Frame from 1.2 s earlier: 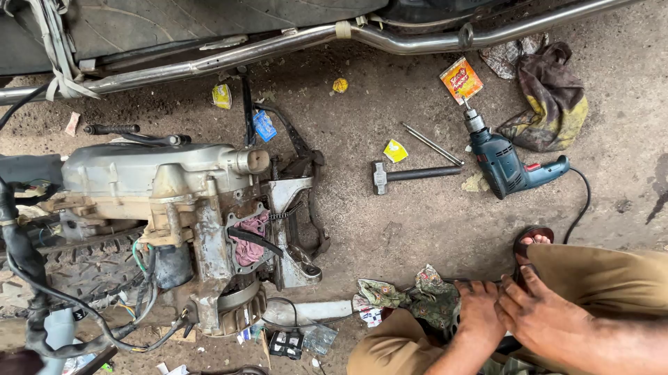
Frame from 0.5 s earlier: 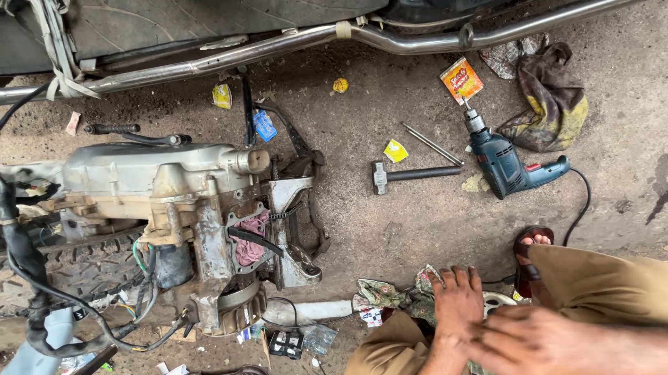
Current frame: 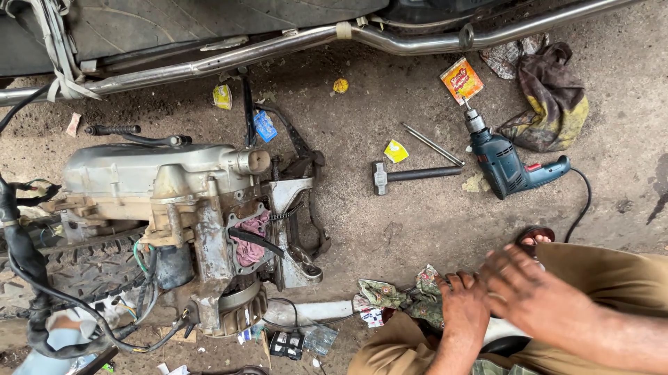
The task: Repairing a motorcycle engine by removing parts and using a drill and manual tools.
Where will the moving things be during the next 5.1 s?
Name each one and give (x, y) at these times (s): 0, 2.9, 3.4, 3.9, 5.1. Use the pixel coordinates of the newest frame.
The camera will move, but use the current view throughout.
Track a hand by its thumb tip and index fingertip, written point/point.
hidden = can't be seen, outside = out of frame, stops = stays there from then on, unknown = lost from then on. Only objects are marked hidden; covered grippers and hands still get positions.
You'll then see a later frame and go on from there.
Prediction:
T-handle wrench with long bit: hidden hidden hidden (422, 360) (426, 331)

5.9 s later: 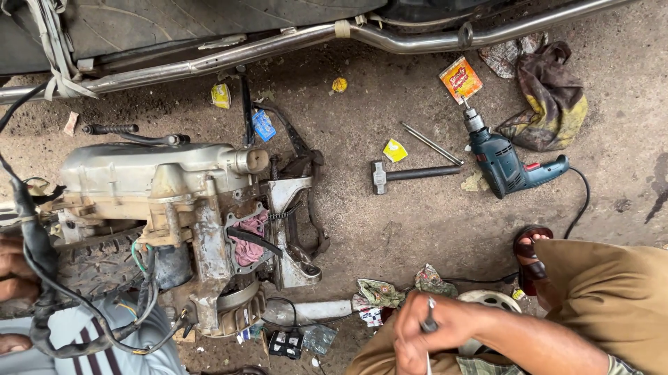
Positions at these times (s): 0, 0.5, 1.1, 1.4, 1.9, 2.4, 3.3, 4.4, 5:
T-handle wrench with long bit: (429, 324) (418, 304) (433, 303) (407, 356) (334, 261) (332, 259) (329, 267) stops
left hand: (464, 311)/(454, 299) (415, 318)/(418, 299) (446, 316)/(443, 306) (371, 341)/(370, 325) (292, 261)/(293, 248) (289, 261)/(289, 248) (314, 272)/(303, 252) stops
right hand: (411, 351)/(422, 348) (395, 325)/(416, 329) (473, 345)/(454, 301) (488, 372)/(448, 349) (387, 275)/(354, 261) (381, 276)/(347, 259) (359, 287)/(339, 266) (380, 268)/(353, 271) (377, 288)/(342, 261)

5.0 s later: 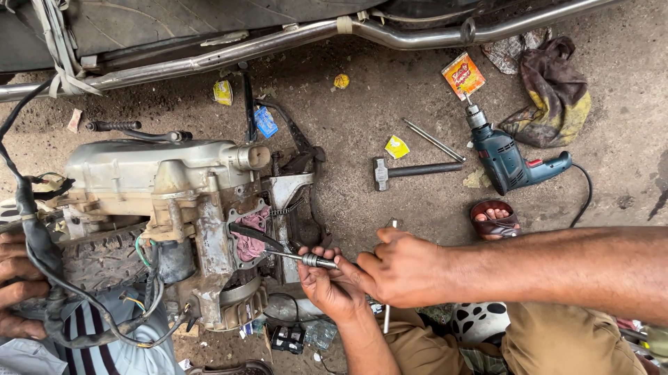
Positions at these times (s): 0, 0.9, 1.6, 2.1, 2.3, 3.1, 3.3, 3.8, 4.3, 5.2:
right hand: (379, 285)/(345, 258) (384, 255)/(359, 268) (369, 298)/(335, 265) (388, 302)/(360, 290) (386, 263)/(354, 276) (382, 305)/(344, 288) (397, 290)/(361, 299) (366, 312)/(337, 270) (366, 314)/(320, 279) (409, 272)/(358, 318)

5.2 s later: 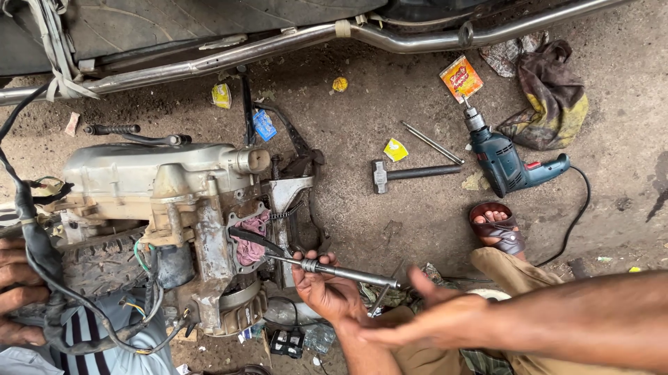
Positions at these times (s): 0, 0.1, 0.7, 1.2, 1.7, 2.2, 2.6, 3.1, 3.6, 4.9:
left hand: (310, 272)/(299, 256) (312, 271)/(299, 257) (312, 272)/(300, 257) (314, 272)/(301, 256) (319, 267)/(298, 250) (308, 271)/(299, 253) (306, 276)/(304, 253) (309, 275)/(306, 254) (311, 274)/(305, 249) (314, 279)/(318, 252)
right hand: (407, 273)/(356, 319) (397, 251)/(352, 292) (385, 279)/(350, 303) (394, 326)/(383, 302) (375, 287)/(367, 282) (363, 324)/(336, 267) (383, 309)/(380, 294) (385, 309)/(377, 271) (388, 298)/(370, 279) (403, 311)/(399, 299)

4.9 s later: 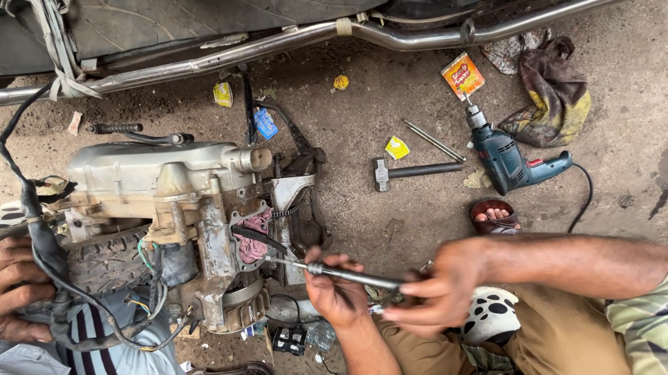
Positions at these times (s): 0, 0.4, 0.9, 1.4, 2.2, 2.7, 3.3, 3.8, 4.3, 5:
T-handle wrench with long bit: (342, 274) (398, 249) (364, 271) (367, 286) (342, 315) (341, 323) stops
thin metal pick rod: hidden hidden hidden (389, 253) (354, 250) (296, 253) (286, 254) (284, 256) (278, 256) (278, 256)
left hand: (316, 278)/(319, 251) (389, 252)/(391, 242) (374, 272)/(374, 262) (383, 280)/(375, 278) (331, 302)/(331, 290) (325, 316)/(333, 306) (323, 316)/(332, 305) (322, 317)/(332, 308) (324, 315)/(334, 305) (327, 313)/(335, 304)
right hand: (405, 310)/(401, 298) (473, 292)/(430, 246) (462, 192)/(446, 185) (404, 244)/(387, 238) (335, 257)/(328, 260) (302, 255)/(291, 253) (297, 255)/(290, 254) (294, 265)/(291, 260) (291, 262)/(282, 258) (285, 262)/(283, 259)

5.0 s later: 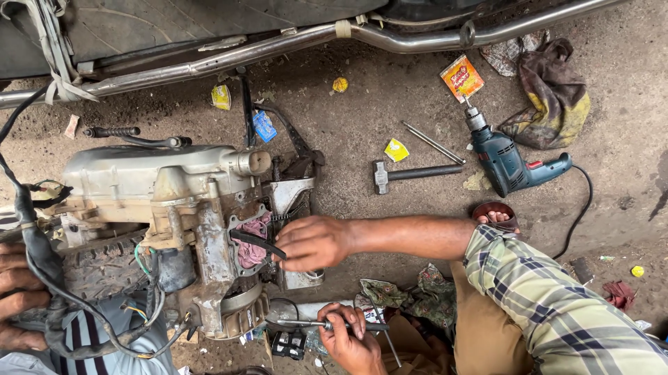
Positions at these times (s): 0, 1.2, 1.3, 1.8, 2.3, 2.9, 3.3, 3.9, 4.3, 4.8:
T-handle wrench with long bit: (340, 326) (344, 320) (346, 320) (350, 314) (350, 318) (348, 318) (349, 314) (348, 316) (347, 320) (349, 321)
thin metal pick rod: (278, 260) (283, 258) (280, 260) (278, 260) (290, 257) (302, 253) (309, 251) (316, 242) (296, 255) (297, 251)
left hand: (327, 318)/(336, 308) (330, 313)/(338, 305) (331, 312)/(339, 304) (336, 304)/(346, 298) (334, 310)/(344, 304) (332, 310)/(343, 303) (330, 307)/(341, 298) (331, 309)/(342, 300) (329, 314)/(341, 304) (326, 317)/(335, 303)
right hand: (285, 266)/(283, 263) (293, 261)/(292, 257) (290, 264)/(288, 260) (295, 269)/(287, 263) (285, 272)/(285, 267) (283, 270)/(281, 263) (300, 255)/(296, 250) (311, 246)/(311, 248) (306, 263)/(307, 258) (320, 260)/(313, 253)

